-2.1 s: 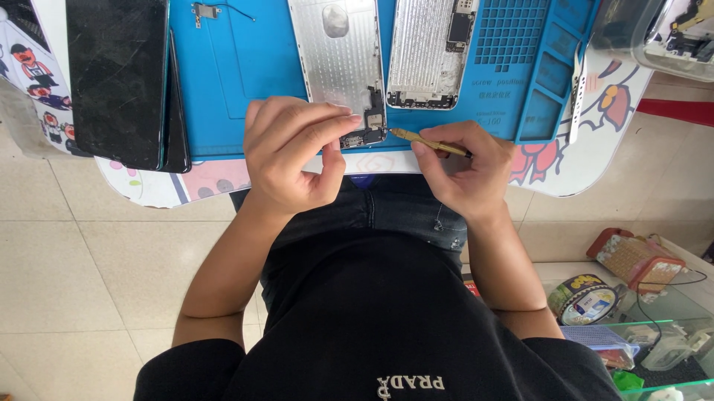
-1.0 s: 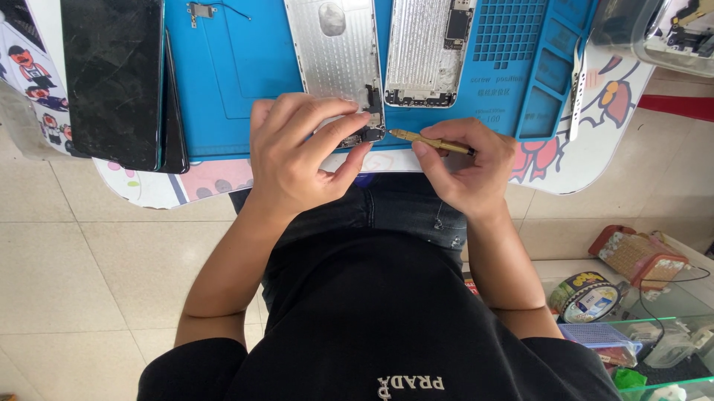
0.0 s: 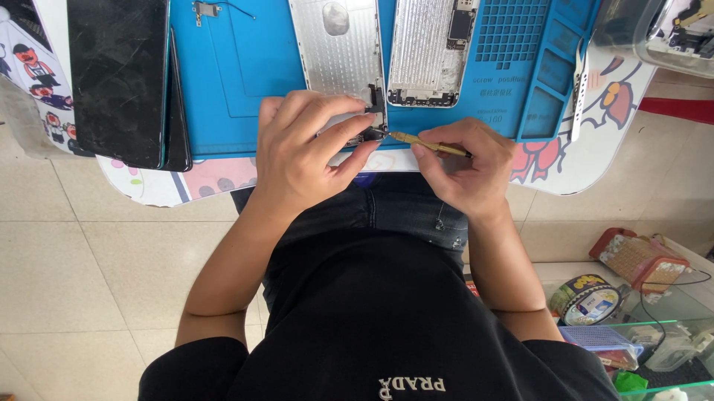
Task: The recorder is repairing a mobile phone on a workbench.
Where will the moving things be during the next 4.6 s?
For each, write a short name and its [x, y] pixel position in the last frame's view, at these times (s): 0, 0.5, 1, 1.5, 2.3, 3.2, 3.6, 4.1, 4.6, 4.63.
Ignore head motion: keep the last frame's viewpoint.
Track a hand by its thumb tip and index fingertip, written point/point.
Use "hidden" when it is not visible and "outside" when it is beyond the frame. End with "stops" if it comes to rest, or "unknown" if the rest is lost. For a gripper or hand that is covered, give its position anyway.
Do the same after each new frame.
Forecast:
gold precision screwdriver: [437, 146] [447, 144] [446, 144] [449, 141] [403, 132] [397, 89] [416, 97] [416, 94] [387, 95] [387, 95]
left hand: [376, 145]/[369, 122] [365, 132]/[361, 128] [372, 128]/[362, 128] [348, 125]/[336, 122] [230, 73]/[246, 64] [310, 96]/[288, 40] [347, 95]/[332, 67] [339, 86]/[326, 63] [283, 46]/[292, 28] [283, 45]/[292, 27]
right hand: [420, 142]/[432, 136] [432, 144]/[445, 137] [429, 143]/[442, 135] [435, 140]/[447, 133] [388, 130]/[398, 119] [379, 93]/[391, 81] [396, 95]/[413, 90] [395, 96]/[411, 90] [370, 90]/[380, 87] [369, 91]/[379, 88]

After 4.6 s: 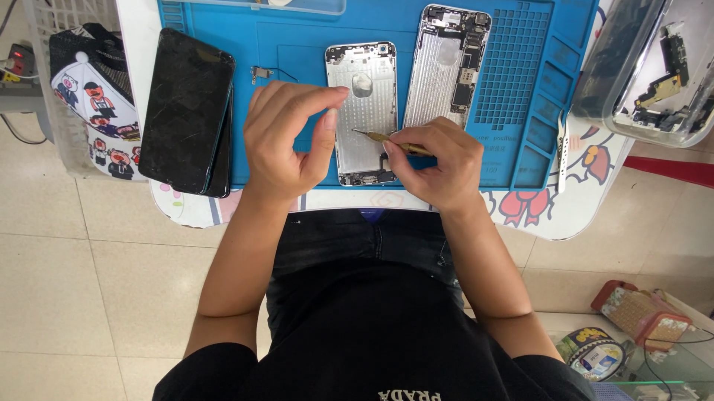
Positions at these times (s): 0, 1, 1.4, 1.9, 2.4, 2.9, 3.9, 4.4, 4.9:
gold precision screwdriver: [406, 146] [424, 147] stops
left hand: [332, 107]/[341, 96] [373, 140]/[361, 122] [368, 135]/[360, 126] [367, 135]/[357, 126] [368, 135]/[357, 129] [370, 141]/[356, 121] [368, 145]/[355, 111] [365, 130]/[355, 126] [365, 130]/[357, 126]
right hand: [392, 142]/[400, 140] [412, 143]/[424, 140] stops

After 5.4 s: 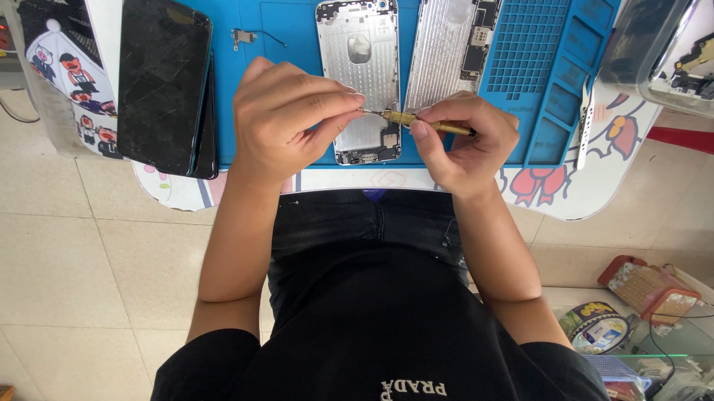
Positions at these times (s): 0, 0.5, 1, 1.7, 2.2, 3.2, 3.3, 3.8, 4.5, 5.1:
gold precision screwdriver: [430, 124] [430, 122] [463, 151] [440, 151] [433, 156] [383, 154] [378, 155] [391, 161] [384, 158] [491, 151]
left hand: [366, 109]/[355, 104] [365, 112]/[355, 98] [368, 128]/[374, 124] [374, 125]/[376, 122] [367, 127]/[374, 124] [368, 127]/[372, 123] [366, 129]/[370, 125] [364, 132]/[368, 127] [367, 131]/[373, 126] [366, 118]/[373, 111]
right hand: [417, 120]/[432, 115] [416, 118]/[430, 115] [459, 149]/[456, 142] [423, 154]/[427, 143] [409, 153]/[419, 147] [387, 167]/[408, 158] [382, 169]/[413, 169] [386, 176]/[434, 182] [385, 169]/[408, 170] [483, 152]/[504, 147]

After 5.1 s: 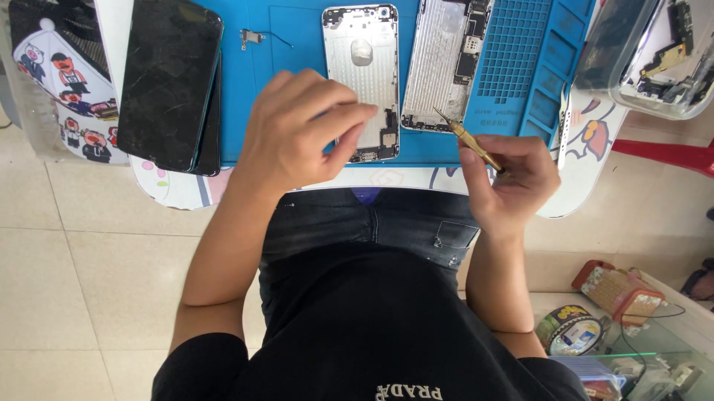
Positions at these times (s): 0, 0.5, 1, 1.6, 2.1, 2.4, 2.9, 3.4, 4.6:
gold precision screwdriver: [476, 148] [469, 158] [490, 157] [492, 160] [488, 157] [509, 155] stops
small antenna flex with thin black cable: [252, 37] [255, 49] [256, 51] [351, 111] [373, 142] [401, 170] [397, 169] [381, 108] [367, 110]
left hand: [363, 119]/[370, 113] [260, 60]/[254, 52] [257, 51]/[246, 56] [343, 104]/[344, 88] [367, 138]/[372, 123] [391, 169]/[395, 153] [391, 175]/[384, 172] [357, 161]/[364, 151] [368, 169]/[373, 141]
right hand: [468, 151]/[486, 146] [463, 155]/[470, 143] [484, 153]/[491, 144] [484, 159]/[490, 149] [475, 166]/[480, 156] [422, 208]/[431, 183] [408, 167]/[415, 160] [386, 102]/[384, 97] [373, 109]/[368, 100]

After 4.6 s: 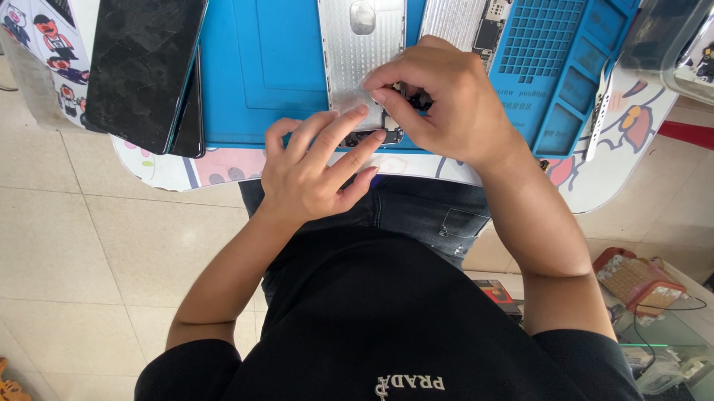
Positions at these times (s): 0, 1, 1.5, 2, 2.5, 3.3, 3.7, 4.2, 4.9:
small antenna flex with thin black cable: [374, 96] [374, 96] [371, 94] [370, 93] [371, 94] [380, 92] [388, 92] [392, 116] [392, 105]
left hand: [373, 161]/[380, 131] [362, 167]/[371, 128] [363, 167]/[374, 131] [362, 165]/[374, 132] [361, 164]/[374, 132] [359, 163]/[373, 131] [356, 142]/[364, 118] [393, 131]/[397, 126] [388, 139]/[380, 114]
right hand: [381, 94]/[375, 84] [378, 93]/[374, 86] [380, 92]/[374, 85] [378, 94]/[374, 87] [379, 94]/[377, 88] [393, 85]/[384, 78] [402, 85]/[397, 71] [403, 106]/[399, 100] [402, 93]/[404, 88]

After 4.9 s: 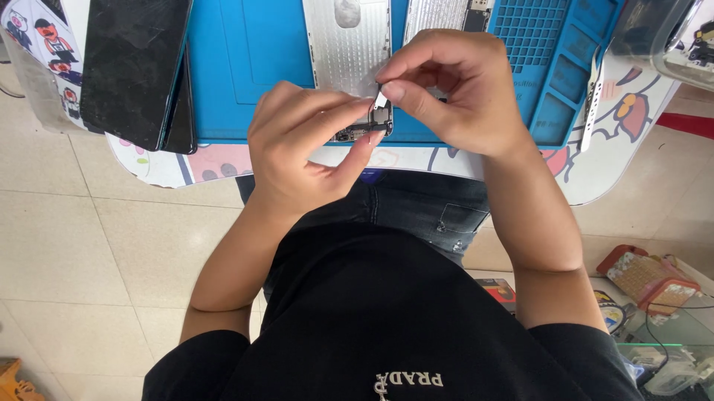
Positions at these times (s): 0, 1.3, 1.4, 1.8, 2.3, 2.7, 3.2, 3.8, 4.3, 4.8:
left hand: [377, 131]/[366, 105] [346, 146]/[364, 128] [345, 146]/[365, 128] [347, 148]/[367, 129] [352, 147]/[367, 130] [350, 145]/[367, 132] [352, 146]/[369, 132] [352, 148]/[368, 122] [361, 157]/[363, 122] [362, 149]/[365, 124]

